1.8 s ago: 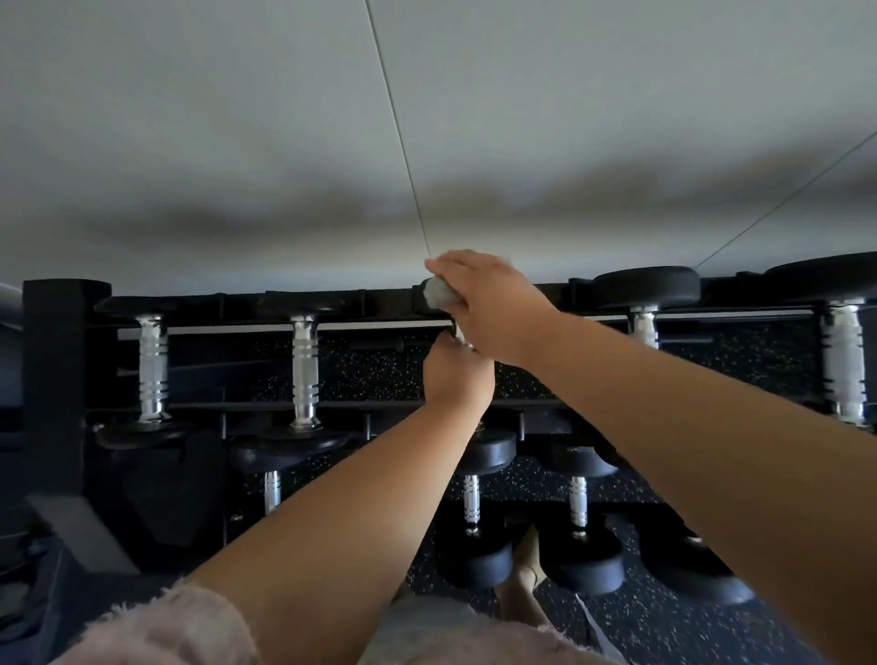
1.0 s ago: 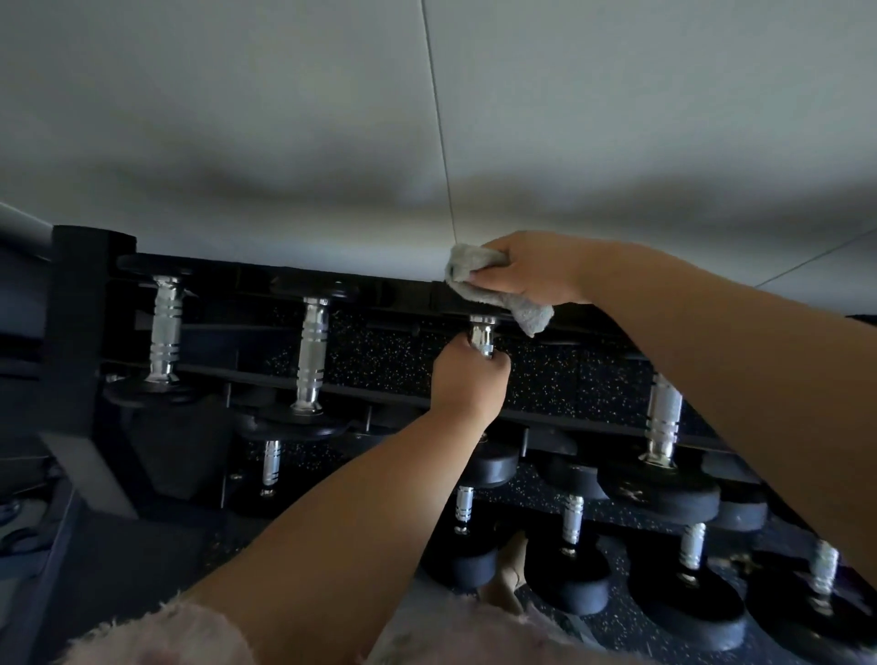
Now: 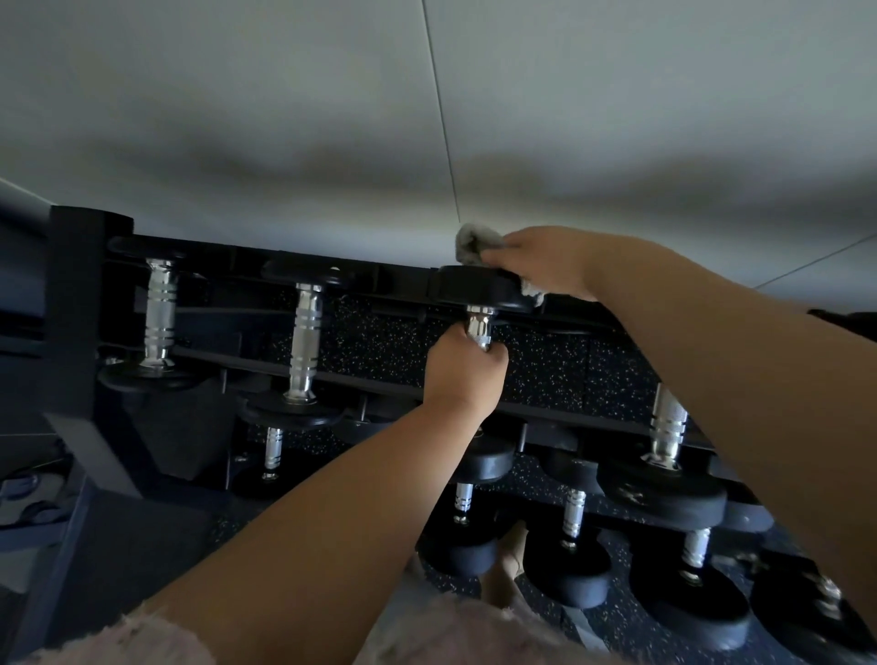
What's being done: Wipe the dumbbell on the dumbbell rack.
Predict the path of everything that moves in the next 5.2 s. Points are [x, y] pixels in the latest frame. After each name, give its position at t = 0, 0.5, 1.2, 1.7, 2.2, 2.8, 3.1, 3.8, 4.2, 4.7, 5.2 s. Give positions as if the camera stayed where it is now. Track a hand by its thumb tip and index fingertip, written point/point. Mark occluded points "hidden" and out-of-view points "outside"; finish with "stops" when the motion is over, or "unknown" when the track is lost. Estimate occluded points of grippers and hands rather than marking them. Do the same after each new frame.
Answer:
grey cleaning cloth: [482, 250] [495, 247] [507, 279] [547, 313] [513, 255] [520, 344] [515, 443] [518, 487] [470, 491] [540, 549] [633, 486]
small black dumbbell with chrome handle: [476, 354] [475, 356] [475, 360] [469, 365] [455, 366] [471, 367] [472, 369] [463, 373] [470, 374] [477, 374] [477, 373]
left hand: [487, 347]/[484, 353] [488, 347]/[483, 354] [492, 349]/[488, 352] [503, 346]/[490, 351] [488, 353]/[470, 353] [509, 344]/[500, 357] stops
right hand: [484, 259]/[493, 280] [491, 249]/[507, 280] [509, 301]/[507, 258] [550, 297]/[533, 316] [514, 257]/[506, 276] [518, 342]/[511, 354] [526, 455]/[511, 462] [531, 477]/[520, 486] [481, 509]/[472, 479] [555, 549]/[541, 542] [639, 547]/[614, 513]

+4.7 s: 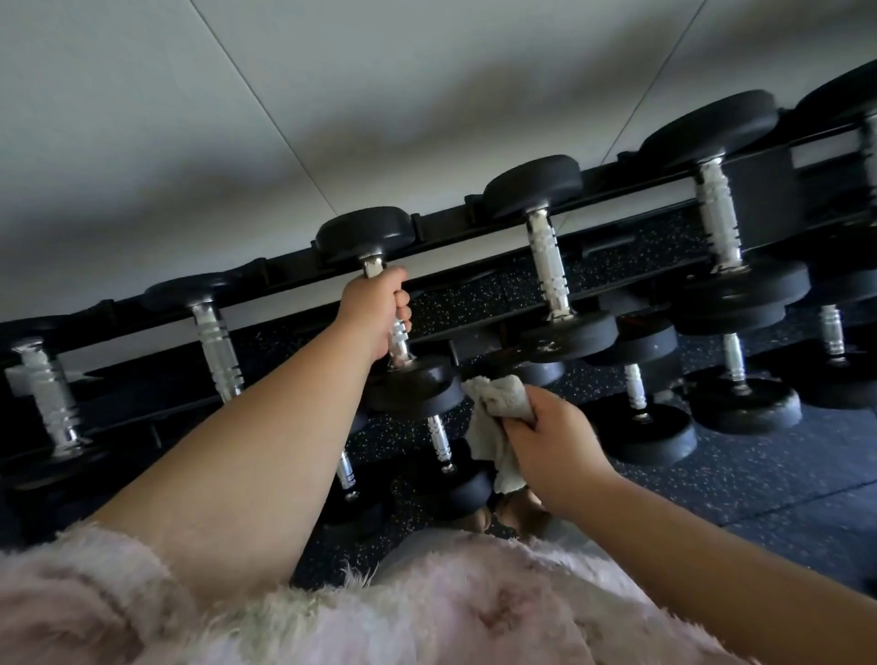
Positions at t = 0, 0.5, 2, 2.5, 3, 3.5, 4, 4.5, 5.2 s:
grey cleaning cloth: [493, 418] [547, 341] [610, 351] [573, 395] [613, 410] [559, 322] [568, 320] [587, 259] [628, 320]
black number 5 dumbbell with chrome handle: [550, 263] [550, 263] [532, 268] [512, 283] [522, 330] [503, 361] [494, 356] [548, 402] [548, 410]
left hand: [405, 278]/[399, 284] [400, 274]/[384, 298] [557, 229]/[547, 246] [532, 248]/[521, 264] [538, 295]/[529, 310] [532, 327]/[519, 343] [524, 322]/[508, 338] [592, 388]/[577, 390] [594, 389]/[566, 401]
right hand: [506, 413]/[491, 411] [570, 383]/[544, 370] [615, 339]/[582, 317] [573, 347]/[544, 354] [593, 361]/[579, 381] [559, 347]/[552, 326] [585, 322]/[585, 316] [581, 257]/[539, 263] [617, 321]/[563, 275]

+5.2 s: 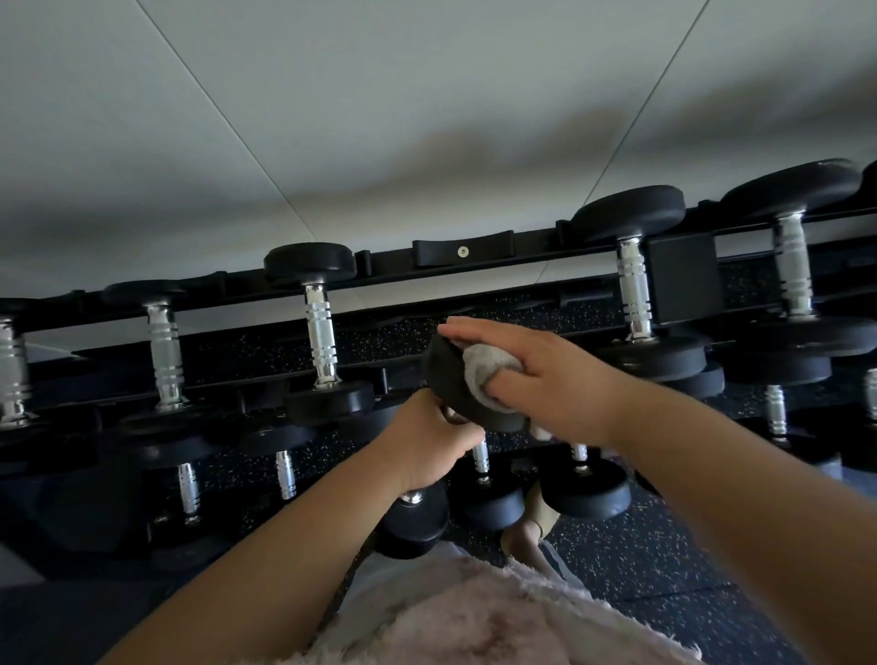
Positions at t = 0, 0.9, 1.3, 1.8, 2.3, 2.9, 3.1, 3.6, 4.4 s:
grey cleaning cloth: [489, 373] [542, 373] [526, 408] [529, 374] [470, 397] [619, 355] [678, 372] [690, 373] [629, 398]
black number 5 dumbbell with chrome handle: [438, 446] [484, 345] [475, 306] [478, 311] [472, 300] stops
left hand: [480, 432]/[449, 439] [509, 314]/[500, 318] [495, 288]/[485, 286] [496, 286]/[490, 295] [490, 274]/[485, 280] [477, 260]/[473, 276] [475, 262]/[467, 279] [479, 261]/[472, 279] [478, 259]/[467, 271]
right hand: [480, 372]/[440, 326] [543, 378]/[523, 375] [539, 390]/[511, 391] [525, 368]/[549, 365] [494, 431]/[472, 395] [643, 382]/[614, 371] [714, 407]/[663, 376] [683, 375]/[691, 316] [638, 387]/[635, 364]

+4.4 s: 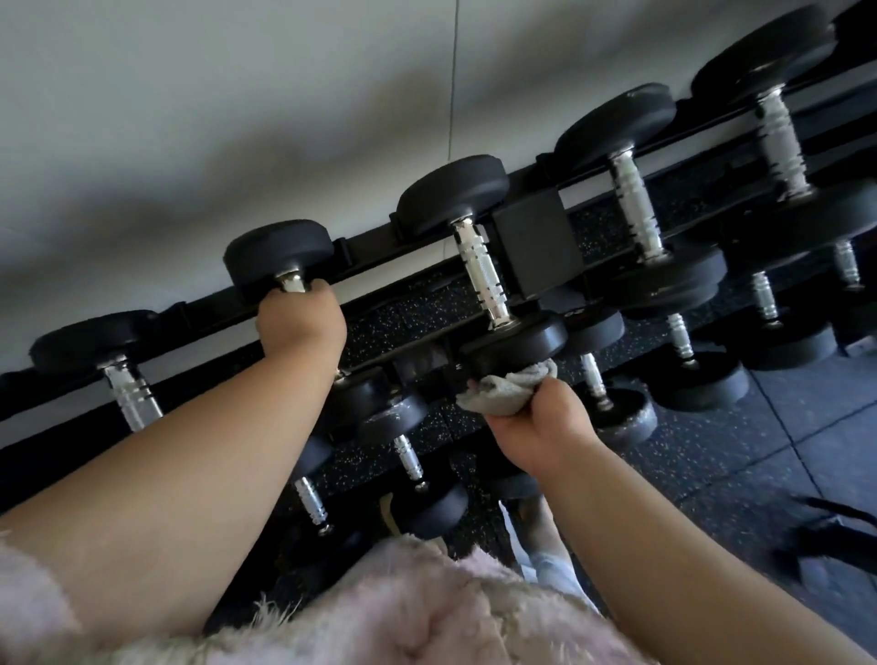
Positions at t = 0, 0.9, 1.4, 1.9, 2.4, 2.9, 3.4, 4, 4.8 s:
grey cleaning cloth: [507, 391] [422, 379] [423, 384] [434, 407] [428, 385] [428, 381] [424, 400] [475, 226] [428, 205]
left hand: [309, 281]/[304, 296] [310, 281]/[306, 295] [309, 282]/[306, 294] [309, 282]/[305, 296] [308, 282]/[305, 294] [308, 280]/[305, 293] [309, 284]/[305, 299] [346, 296]/[302, 322] [476, 256]/[456, 249]
right hand: [512, 377]/[506, 352] [434, 355]/[438, 374] [426, 368]/[433, 380] [437, 381]/[449, 397] [440, 349]/[446, 374] [431, 360]/[448, 368] [443, 406]/[429, 376] [473, 220]/[478, 232] [452, 228]/[417, 202]

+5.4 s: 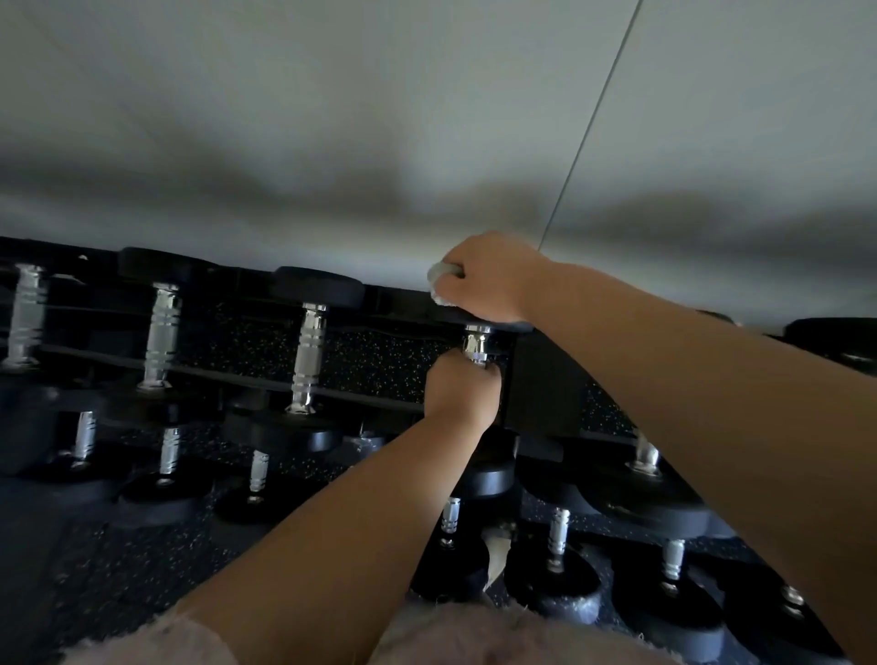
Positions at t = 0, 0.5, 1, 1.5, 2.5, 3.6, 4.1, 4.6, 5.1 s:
grey cleaning cloth: [443, 281] [502, 280] [532, 312] [532, 311] [628, 322] [633, 315] [676, 321] [650, 372] [639, 423]
right hand: [447, 276]/[468, 299] [495, 275]/[481, 291] [549, 299]/[528, 302] [535, 304]/[529, 309] [613, 352]/[636, 303] [621, 278]/[658, 315] [685, 319]/[690, 300] [645, 363]/[650, 384] [634, 418]/[642, 427]

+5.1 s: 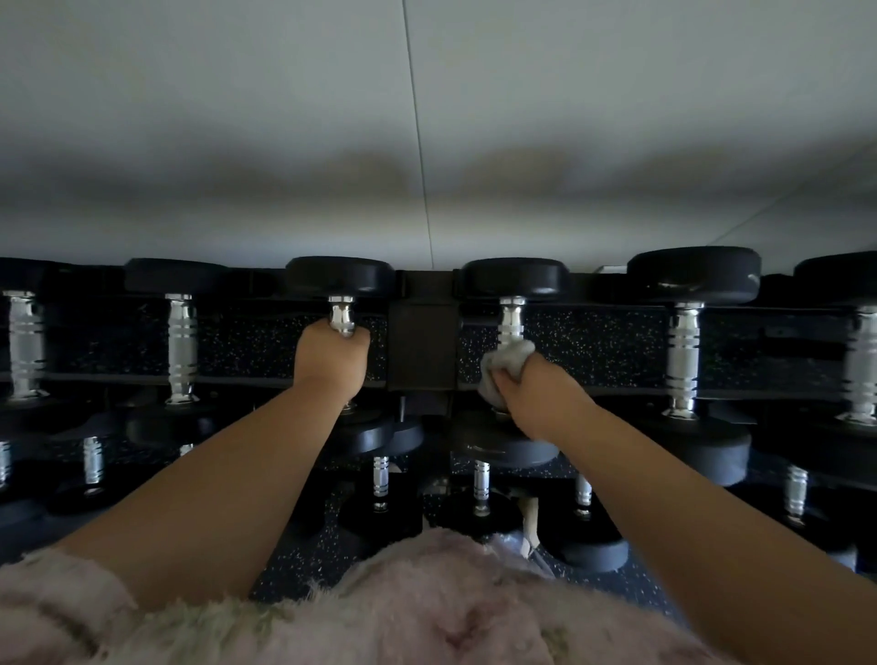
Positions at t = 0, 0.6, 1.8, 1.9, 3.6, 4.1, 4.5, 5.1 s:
grey cleaning cloth: [503, 369] [466, 439] [474, 431] [487, 427] [511, 485] [534, 486] [551, 439] [526, 390]
left hand: [356, 336]/[350, 348] [356, 327]/[355, 341] [359, 329]/[357, 347] [358, 328]/[357, 343] [519, 311]/[510, 314] [515, 309]/[508, 321] stops
right hand: [494, 365]/[510, 372] [481, 475]/[461, 429] [486, 453]/[491, 400] [489, 459]/[502, 395] [532, 460]/[497, 437] [558, 444]/[505, 440] [556, 413]/[539, 435] [557, 402]/[544, 375]

